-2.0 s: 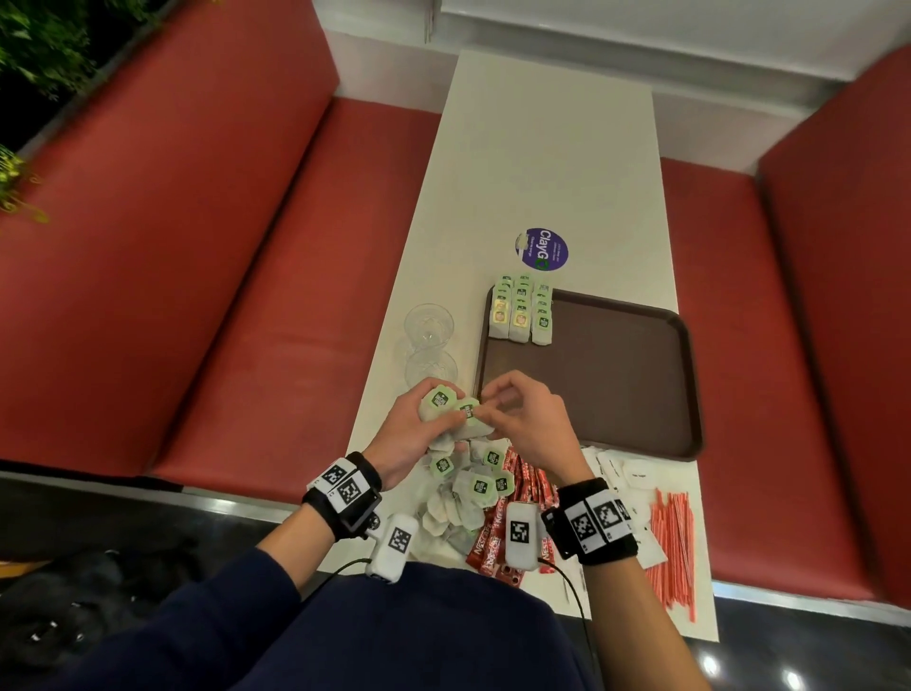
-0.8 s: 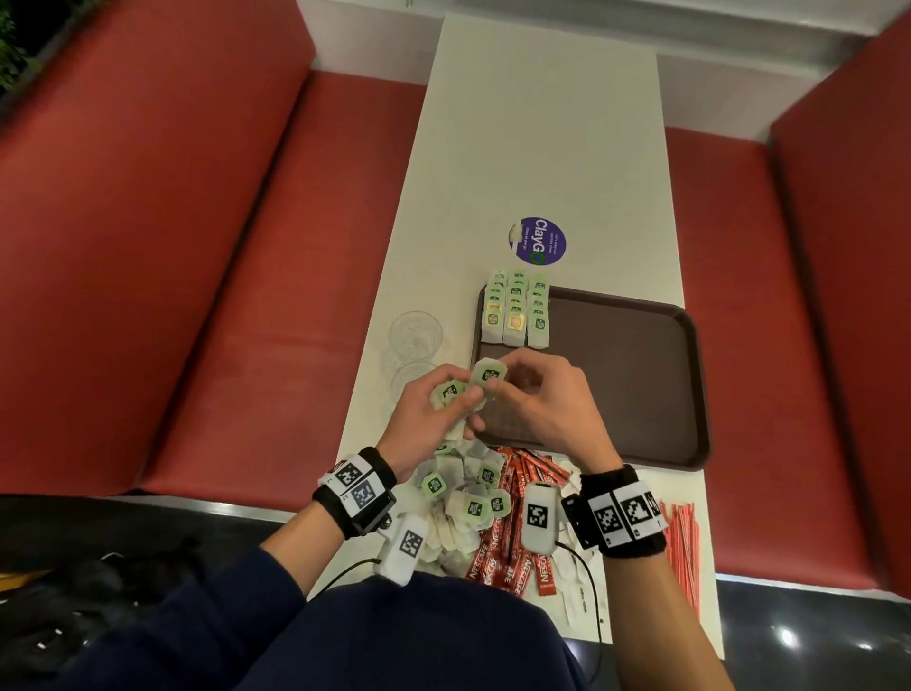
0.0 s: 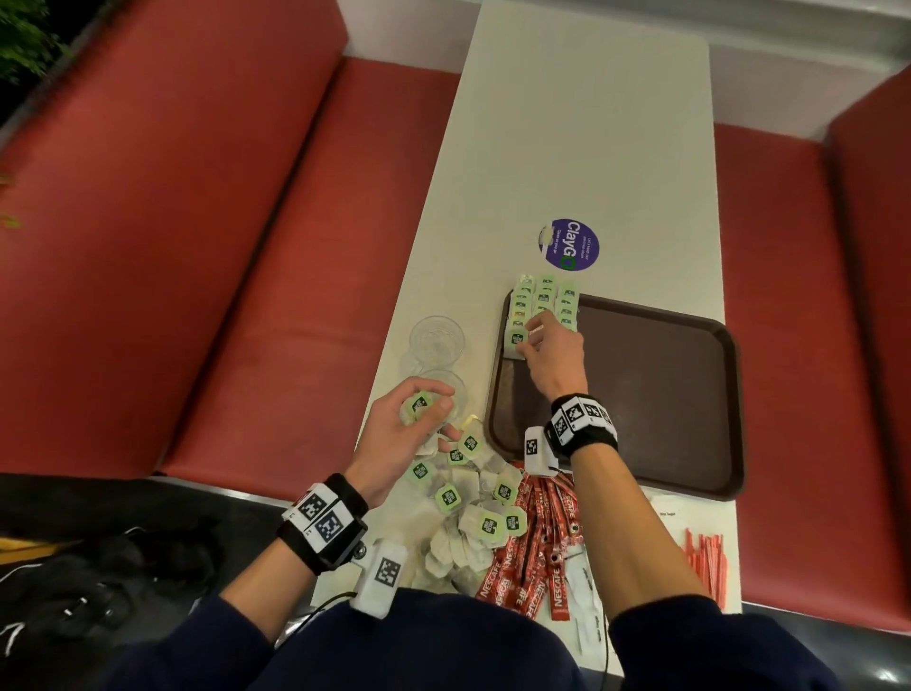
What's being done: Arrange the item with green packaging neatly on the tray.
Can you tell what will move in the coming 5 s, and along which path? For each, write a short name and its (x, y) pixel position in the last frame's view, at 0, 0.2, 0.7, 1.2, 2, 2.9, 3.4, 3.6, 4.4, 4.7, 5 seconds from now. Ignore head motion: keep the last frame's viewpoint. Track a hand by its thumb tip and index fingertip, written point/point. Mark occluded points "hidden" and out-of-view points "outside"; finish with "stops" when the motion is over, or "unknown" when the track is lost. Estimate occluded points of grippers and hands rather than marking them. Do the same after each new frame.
bunch of green-tagged tea bags: (420, 409) (419, 408) (434, 405) (446, 401) (456, 400) (445, 402) (448, 412) (454, 420) (467, 405) (453, 404) (447, 404)
green-tagged tea bag: hidden hidden (458, 402) (485, 386) (551, 360) (537, 349) (538, 350) (539, 350) (550, 349) stops
green-tagged tea bag: hidden hidden hidden hidden hidden hidden hidden (471, 396) (543, 381) (587, 361) (573, 352)
left hand: (450, 401)/(450, 396) (451, 401)/(450, 395) (449, 402)/(464, 383) (470, 396)/(467, 378) (483, 393)/(482, 387) (465, 383)/(472, 379) (452, 393)/(471, 379) (457, 403)/(476, 371) (496, 394)/(490, 389) (478, 396)/(473, 392) (471, 393)/(468, 388)
right hand: (523, 346)/(529, 333) (524, 348)/(536, 329) (507, 343)/(520, 330) (497, 384)/(503, 384) (556, 366)/(567, 349) (540, 348)/(545, 337) (543, 355)/(547, 350) (528, 340)/(529, 344) (537, 379)/(540, 371) (587, 364)/(586, 359) (572, 348)/(574, 347)

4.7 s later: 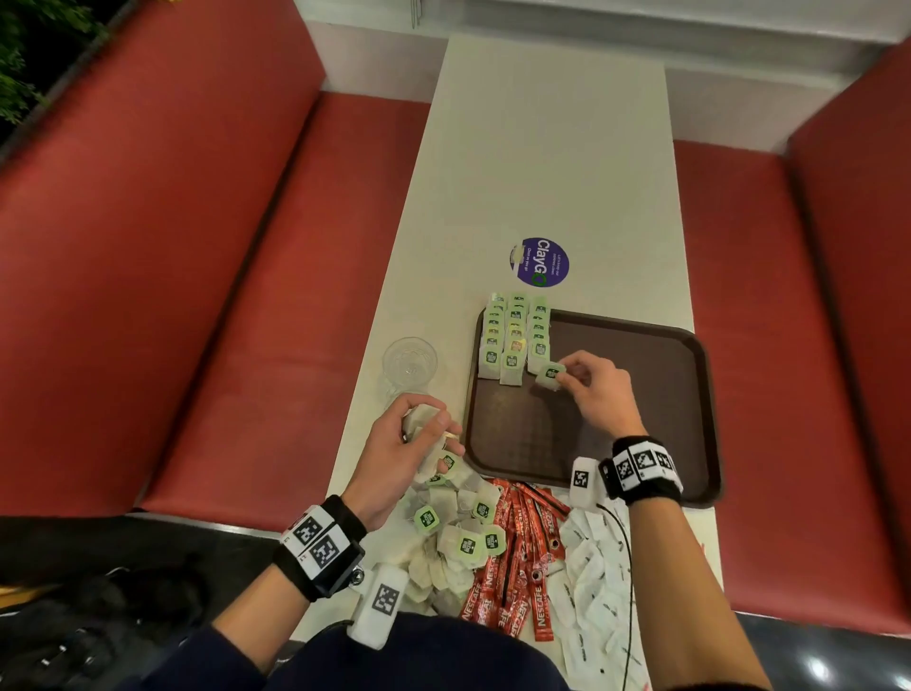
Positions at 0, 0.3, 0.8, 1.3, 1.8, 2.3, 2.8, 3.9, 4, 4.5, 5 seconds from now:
bunch of green-tagged tea bags: (421, 423) (415, 424) (414, 426) (412, 426) (429, 435) (434, 435) (416, 436) (426, 415) (428, 413) (408, 422) (390, 430)
green-tagged tea bag: hidden hidden hidden hidden hidden (450, 458) (444, 454) (469, 409) (471, 407) (486, 374) (488, 368)
left hand: (444, 414)/(441, 411) (438, 411)/(436, 407) (434, 414)/(431, 410) (433, 414)/(430, 410) (425, 431)/(435, 396) (458, 440)/(453, 415) (430, 424)/(433, 423) (458, 412)/(457, 407) (461, 410)/(459, 405) (400, 410)/(413, 398) (387, 425)/(407, 402)
right hand: (558, 377)/(556, 373) (545, 362)/(547, 361) (499, 393)/(514, 365) (513, 380)/(521, 359) (504, 362)/(508, 355) (459, 413)/(465, 411) (452, 447)/(463, 438) (478, 417)/(485, 403) (480, 415)/(484, 406) (492, 375)/(496, 369) (489, 373)/(498, 358)

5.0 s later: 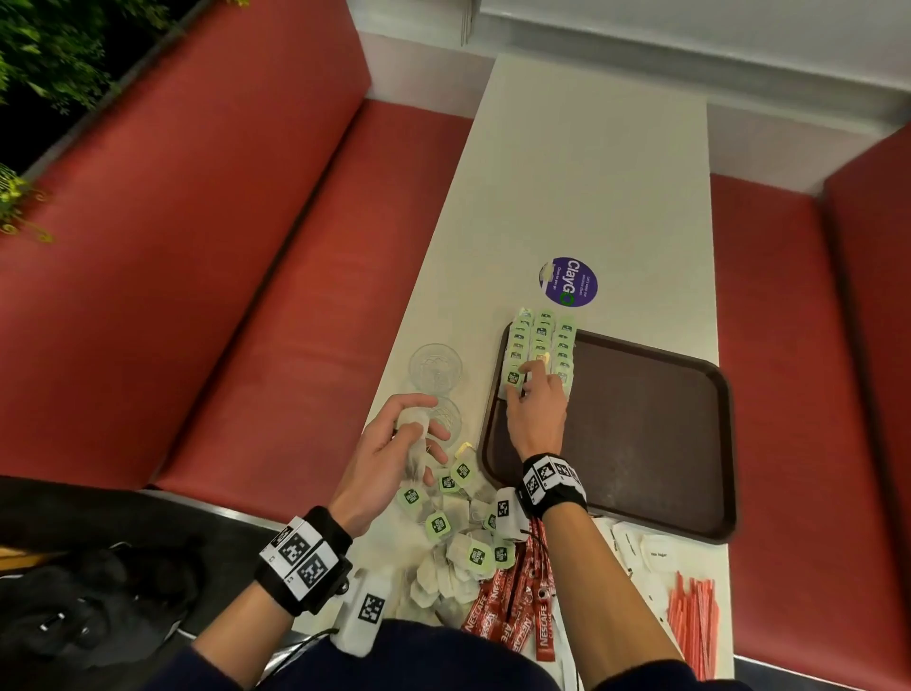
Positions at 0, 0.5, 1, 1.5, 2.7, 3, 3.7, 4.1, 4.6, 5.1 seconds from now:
green-tagged tea bag: hidden (445, 422) (464, 423) (490, 419) (535, 389) stops
green-tagged tea bag: hidden hidden hidden hidden (431, 460) (437, 457) (449, 438) (481, 409) (570, 396) (561, 395)
left hand: (413, 427)/(435, 407) (446, 422)/(439, 394) (458, 435)/(466, 428) (485, 439)/(483, 403) (411, 463)/(440, 423) (421, 459)/(445, 412) (438, 422)/(463, 411) (464, 431)/(468, 424) (487, 436)/(486, 417) (395, 442)/(401, 432)
right hand: (512, 386)/(521, 373) (454, 405)/(454, 412) (481, 418)/(481, 419) (496, 416)/(504, 423) (543, 385)/(546, 382) (540, 388)/(546, 372) (465, 449)/(464, 436) (501, 412)/(502, 404) (570, 406)/(590, 397) (567, 397)/(573, 394)

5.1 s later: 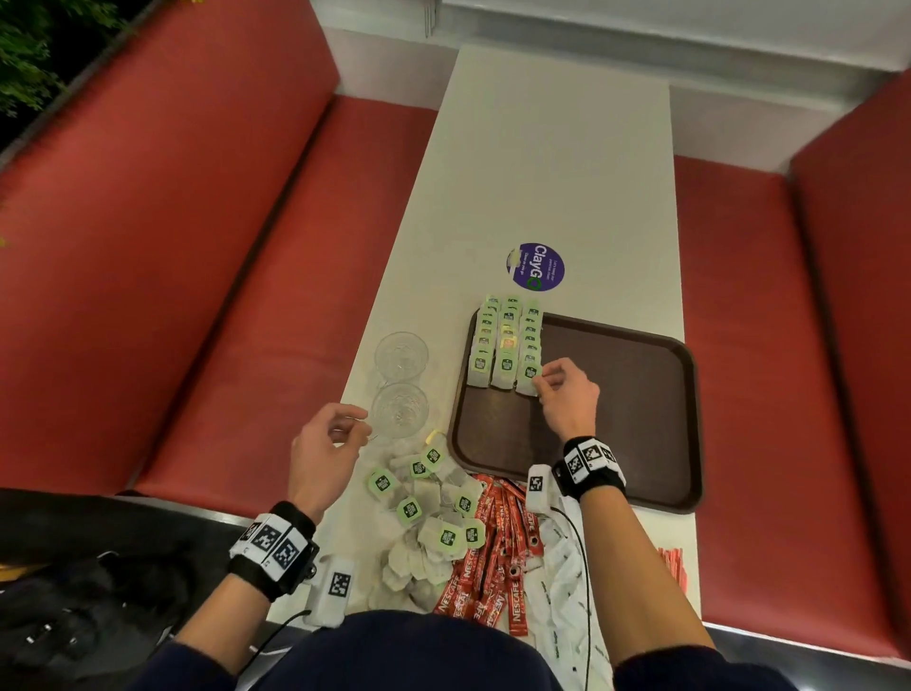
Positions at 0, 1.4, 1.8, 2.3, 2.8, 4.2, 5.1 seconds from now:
bunch of green-tagged tea bags: hidden (373, 492) (347, 484) (380, 489) (341, 505) (384, 451) (419, 459)
green-tagged tea bag: hidden (415, 471) (420, 468) (393, 465) hidden hidden hidden
green-tagged tea bag: hidden hidden hidden hidden hidden (442, 465) (453, 448)
left hand: (360, 430)/(365, 419) (379, 501)/(369, 495) (349, 488)/(361, 473) (375, 437)/(402, 460) (368, 481)/(352, 494) (405, 450)/(405, 446) (445, 464)/(450, 455)
right hand: (535, 379)/(540, 376) (408, 475)/(410, 452) (423, 475)/(431, 472) (387, 474)/(399, 469) (418, 490)/(409, 452) (420, 476)/(446, 432) (451, 445)/(462, 412)

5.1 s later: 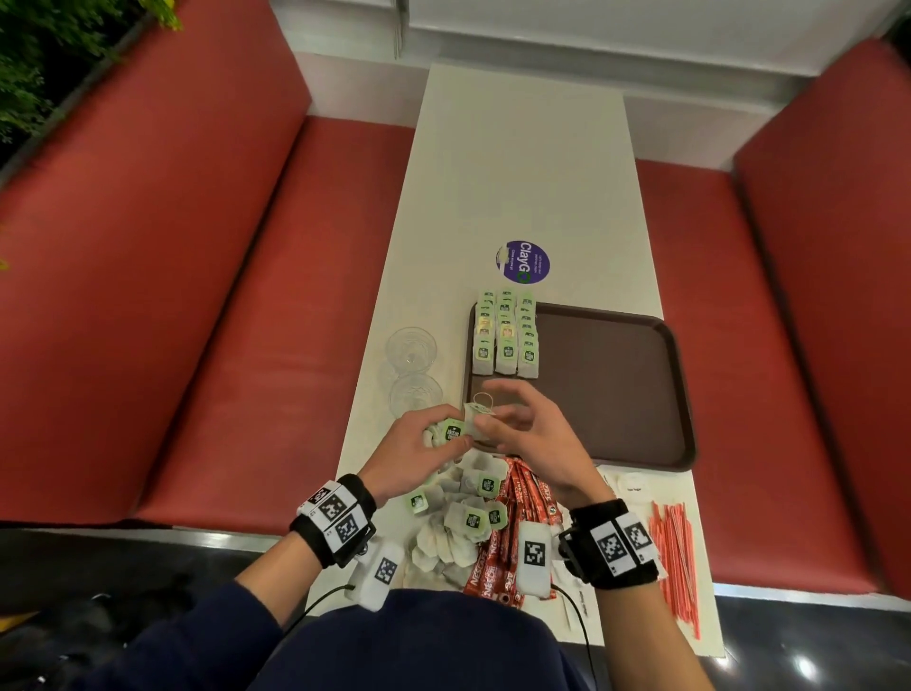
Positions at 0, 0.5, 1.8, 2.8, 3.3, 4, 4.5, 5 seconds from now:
bunch of green-tagged tea bags: (447, 433) (456, 412) (416, 405) (441, 402) (438, 406) (423, 410) stops
green-tagged tea bag: (478, 420) (487, 395) (488, 354) stops
green-tagged tea bag: hidden hidden hidden (474, 375) (518, 360) (506, 363) stops
left hand: (472, 436)/(476, 426) (486, 415)/(481, 404) (444, 400)/(440, 397) (470, 397)/(463, 394) (461, 399)/(460, 401) (446, 398)/(443, 402) (446, 396)/(442, 402) (443, 388)/(442, 395)
right hand: (479, 414)/(484, 386) (491, 390)/(497, 376) (490, 366)/(498, 350) (483, 371)/(487, 370) (522, 365)/(525, 363) (510, 355)/(514, 354) (507, 365)/(518, 350) (508, 358)/(522, 344)

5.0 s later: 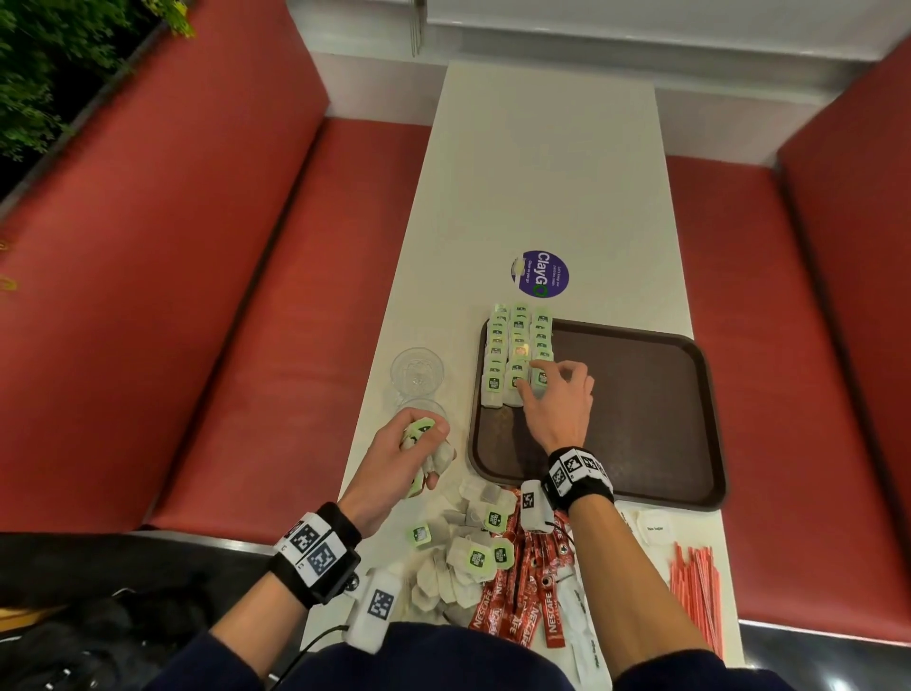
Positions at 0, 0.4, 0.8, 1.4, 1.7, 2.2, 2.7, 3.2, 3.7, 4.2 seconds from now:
bunch of green-tagged tea bags: (424, 445) (435, 433) (455, 451) (448, 451) (460, 443) (437, 451) (428, 450) stops
green-tagged tea bag: hidden (458, 435) (475, 425) (502, 409) (502, 421) (548, 406) (543, 392) stops
left hand: (444, 424)/(443, 431) (454, 426)/(448, 425) (470, 453)/(475, 428) (479, 436)/(485, 427) (502, 432)/(501, 434) (469, 440)/(465, 443) (459, 437)/(455, 439) (454, 439)/(448, 437) (454, 440)/(448, 439) (444, 430)/(446, 430)
right hand: (520, 382)/(535, 367) (467, 411)/(472, 417) (483, 409)/(487, 412) (507, 399)/(515, 403) (515, 413)/(519, 415) (550, 399)/(552, 399) (543, 391)/(559, 381) (542, 388)/(559, 377) (514, 398)/(523, 381) (543, 386)/(561, 373)

